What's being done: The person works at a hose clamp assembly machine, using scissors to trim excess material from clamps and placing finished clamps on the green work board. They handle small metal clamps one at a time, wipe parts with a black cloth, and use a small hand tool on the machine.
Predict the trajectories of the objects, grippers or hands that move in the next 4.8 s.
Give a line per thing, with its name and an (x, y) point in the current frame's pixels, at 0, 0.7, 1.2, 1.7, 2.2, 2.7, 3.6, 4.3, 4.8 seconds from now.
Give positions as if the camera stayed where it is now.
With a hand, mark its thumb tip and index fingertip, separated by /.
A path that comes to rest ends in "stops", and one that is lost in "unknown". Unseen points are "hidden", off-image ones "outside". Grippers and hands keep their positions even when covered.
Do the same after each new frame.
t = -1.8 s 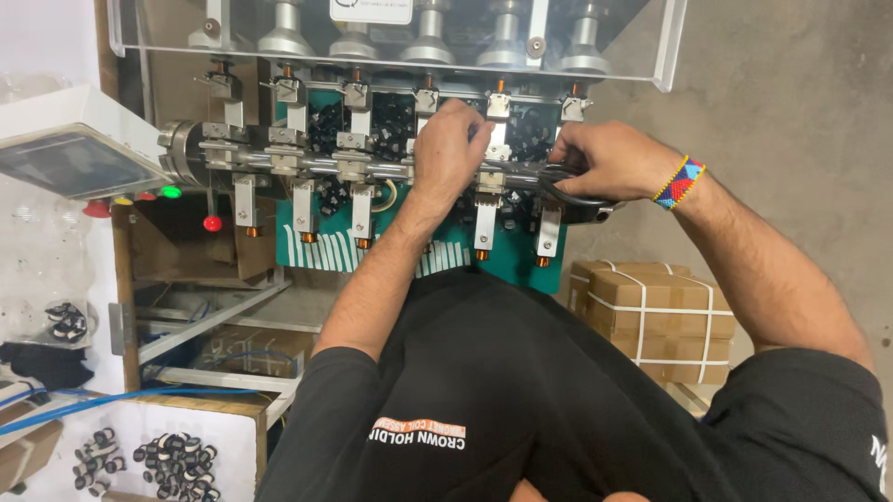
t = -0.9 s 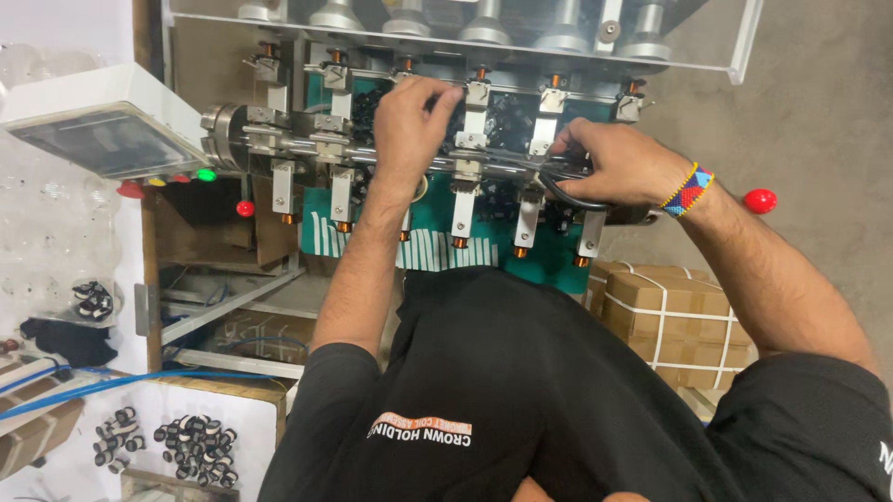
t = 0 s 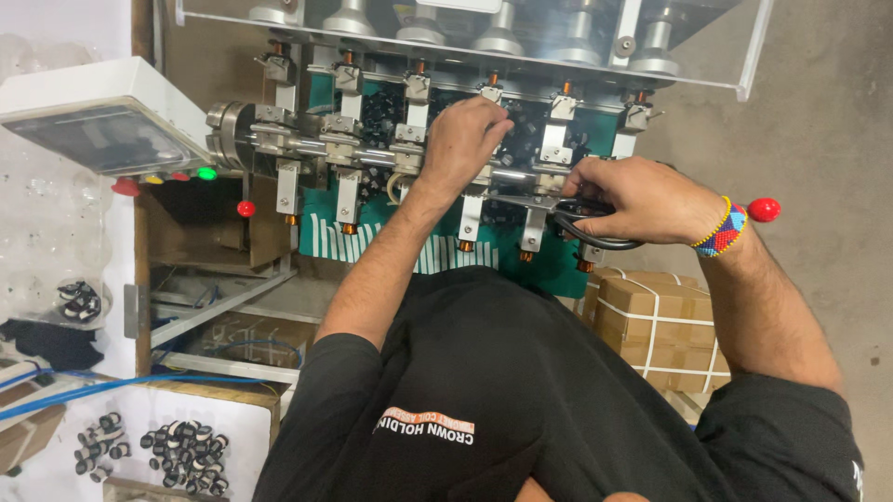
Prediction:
black-handled scissors: (558, 209) (457, 180) (489, 215) (473, 245) (486, 248) (411, 155) (406, 157) (399, 205) (340, 152)
left hand: (509, 123)/(505, 119) (396, 98)/(388, 97) (415, 111)/(410, 112) (390, 80)/(391, 72) (438, 99)/(430, 99) (330, 76)/(326, 81) (328, 89)/(316, 90) (353, 100)/(349, 99) (230, 49)/(234, 51)
right hand: (578, 226)/(573, 188) (467, 192)/(472, 159) (507, 235)/(507, 201) (488, 258)/(480, 227) (504, 266)/(495, 233) (425, 172)/(430, 133) (417, 169)/(419, 138) (402, 223)/(407, 190) (353, 183)/(358, 139)

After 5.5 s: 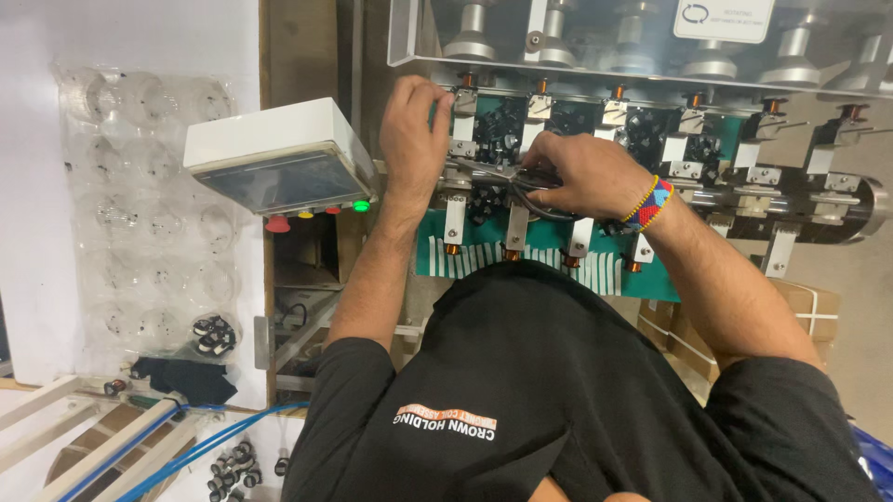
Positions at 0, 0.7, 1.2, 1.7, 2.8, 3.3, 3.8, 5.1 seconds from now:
black-handled scissors: (516, 180) (633, 277) hidden hidden hidden hidden hidden hidden
copper coil on black bobbin: (769, 277) (769, 277) (769, 277) (769, 277) (677, 349) (592, 307) (572, 299) (602, 300)
left hand: (453, 100)/(446, 98) (481, 108)/(476, 110) (623, 188)/(615, 182) (774, 269)/(776, 264) (649, 349)/(667, 327) (575, 305)/(575, 286) (562, 301)/(558, 273) (591, 303)/(593, 277)
right hand: (534, 198)/(533, 163) (630, 277)/(645, 267) (672, 222)/(686, 201) (689, 332)/(689, 321) (658, 317)/(657, 347) (571, 341)/(558, 350) (625, 270)/(632, 255) (611, 324)/(606, 327)

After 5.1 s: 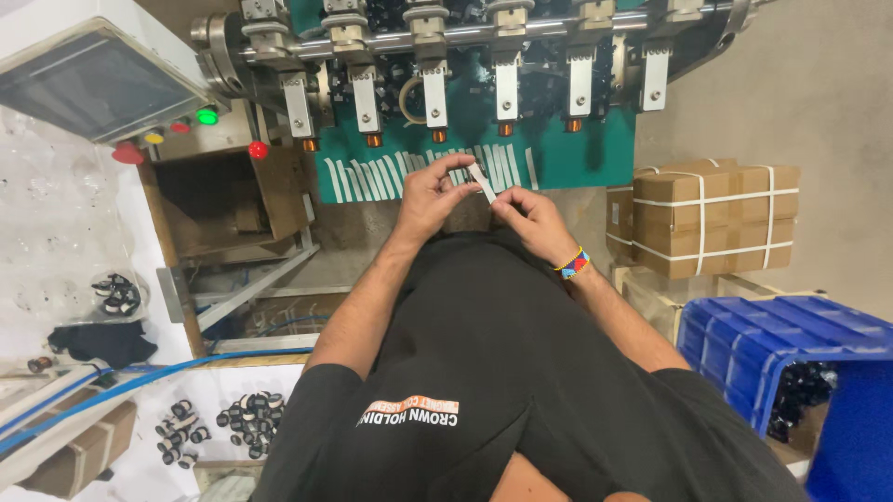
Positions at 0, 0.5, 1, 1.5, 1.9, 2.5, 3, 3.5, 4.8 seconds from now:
copper coil on black bobbin: (470, 174) (452, 190) (458, 199) (501, 191) (594, 160) (593, 153) stops
copper coil on black bobbin: (573, 125) (573, 125) (573, 125) (573, 125) (572, 125) (571, 123) (500, 190) (472, 171) (530, 177)
white tape strip: (481, 181) (455, 189) (466, 202) hidden hidden hidden hidden hidden hidden
white tape strip: (532, 167) (532, 167) (532, 167) (532, 167) (532, 167) (532, 167) (532, 167) (532, 167) (529, 186)
left hand: (473, 188)/(470, 159) (438, 193)/(455, 182) (460, 215)/(460, 154) (507, 196)/(495, 155) (560, 143)/(594, 104) (562, 140)/(562, 153) (496, 208)/(505, 180) (471, 185)/(471, 160) (514, 195)/(518, 159)
right hand: (496, 205)/(494, 211) (468, 188)/(467, 182) (473, 190)/(477, 188) (508, 210)/(505, 183) (588, 160)/(586, 151) (568, 128)/(550, 127) (513, 174)/(513, 209) (466, 227)/(461, 243) (527, 178)/(524, 160)

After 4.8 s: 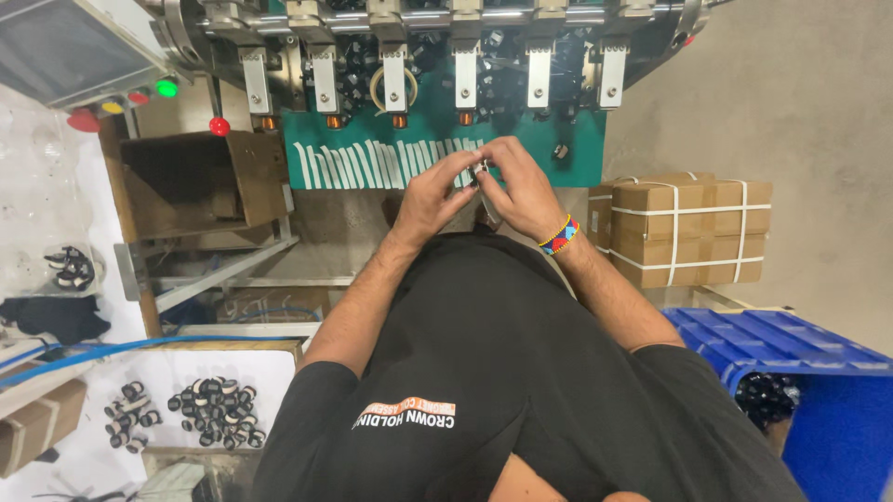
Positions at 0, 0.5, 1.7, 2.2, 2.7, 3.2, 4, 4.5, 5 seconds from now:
copper coil on black bobbin: (479, 169) (413, 159) (485, 187) (526, 163) (533, 157) stops
copper coil on black bobbin: (466, 119) (466, 119) (466, 119) (466, 119) (466, 119) (462, 124) (446, 158) (494, 179) (489, 142)
white tape strip: (486, 181) (432, 177) (480, 185) hidden hidden hidden hidden hidden hidden
left hand: (470, 190)/(473, 153) (418, 180)/(412, 151) (471, 195)/(480, 139) (429, 154)/(414, 136) (451, 103)/(444, 96) (455, 160)/(457, 148) (444, 168)/(453, 150) (471, 186)/(492, 163) (478, 158)/(476, 142)
right hand: (480, 172)/(478, 154) (442, 205)/(444, 203) (490, 207)/(490, 173) (522, 175)/(525, 157) (523, 165)/(530, 145) (474, 114)/(462, 132) (459, 173)/(450, 202) (493, 188)/(509, 221) (489, 190)/(483, 210)

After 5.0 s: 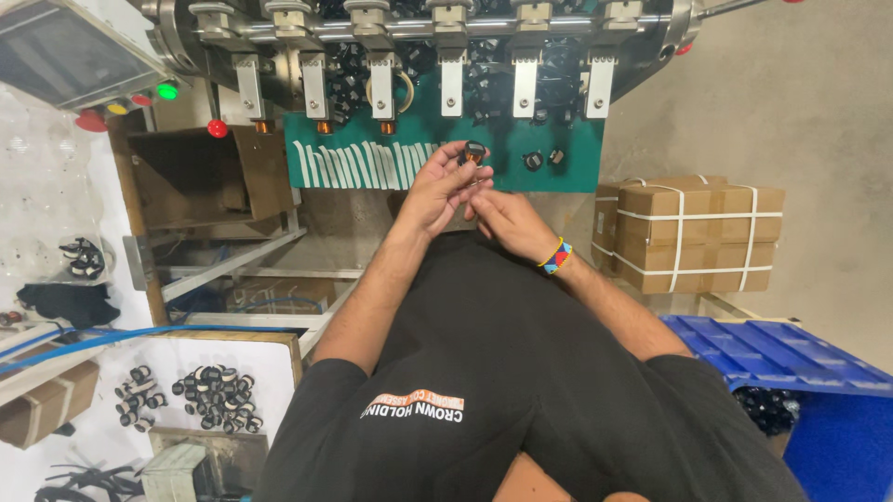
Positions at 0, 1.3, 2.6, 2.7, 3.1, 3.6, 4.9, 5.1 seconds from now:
copper coil on black bobbin: (473, 153) (411, 167) (447, 190) (446, 189) (413, 181) (516, 163) (510, 155) (510, 155)
copper coil on black bobbin: (388, 127) (388, 127) (388, 127) (388, 127) (388, 127) hidden (397, 186) (383, 155)
white tape strip: hidden (436, 191) (456, 185) (457, 183) hidden hidden hidden hidden
left hand: (467, 167)/(467, 149) (422, 182)/(423, 154) (450, 207)/(439, 149) (451, 206)/(439, 143) (434, 196)/(418, 155) (401, 105)/(389, 80) (407, 199)/(412, 176) (398, 169)/(397, 145)
right hand: (476, 200)/(470, 218) (440, 201)/(446, 197) (474, 180)/(472, 167) (463, 187)/(462, 172) (427, 209)/(418, 177) (512, 164)/(519, 153) (422, 167)/(432, 202) (416, 175)/(406, 202)

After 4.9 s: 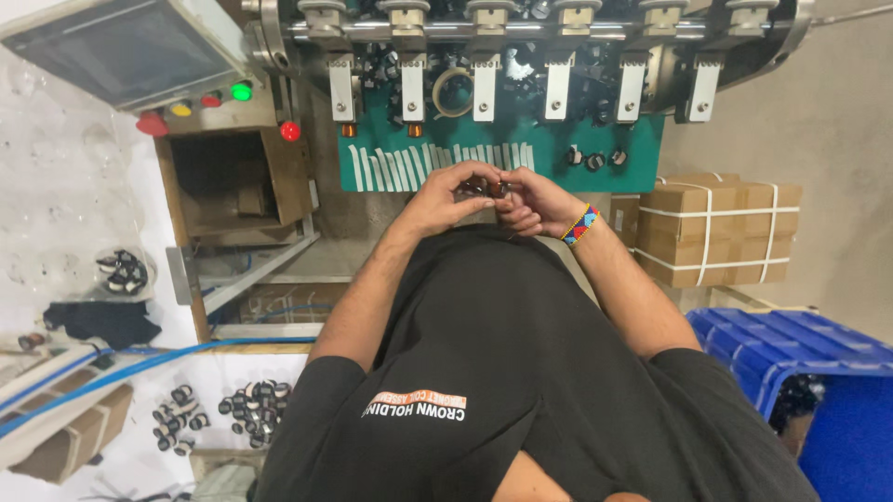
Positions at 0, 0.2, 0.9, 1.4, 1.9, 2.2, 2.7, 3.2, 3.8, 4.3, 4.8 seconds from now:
copper coil on black bobbin: (495, 190) (483, 158) (501, 184) (537, 184) (495, 167) (495, 184) (504, 191) (566, 189) (593, 173) (601, 147) (601, 147)
white tape strip: hidden hidden hidden (535, 207) (501, 187) (508, 193) (508, 179) hidden hidden hidden hidden
left hand: (490, 202)/(496, 179) (481, 172)/(479, 148) (495, 197)/(486, 171) (513, 198)/(505, 158) (485, 182)/(484, 150) (478, 189)/(486, 172) (494, 206)/(496, 147) (542, 202)/(536, 146) (418, 96)/(394, 77) (415, 134)/(419, 136) (397, 164)/(391, 146)
right hand: (504, 169)/(514, 205) (504, 178)/(488, 205) (521, 143)/(522, 130) (534, 194)/(530, 174) (517, 215)/(518, 216) (520, 190)/(526, 184) (526, 174)/(525, 160) (564, 196)/(558, 178) (580, 166)/(589, 157) (447, 149)/(445, 125) (422, 137)/(417, 162)

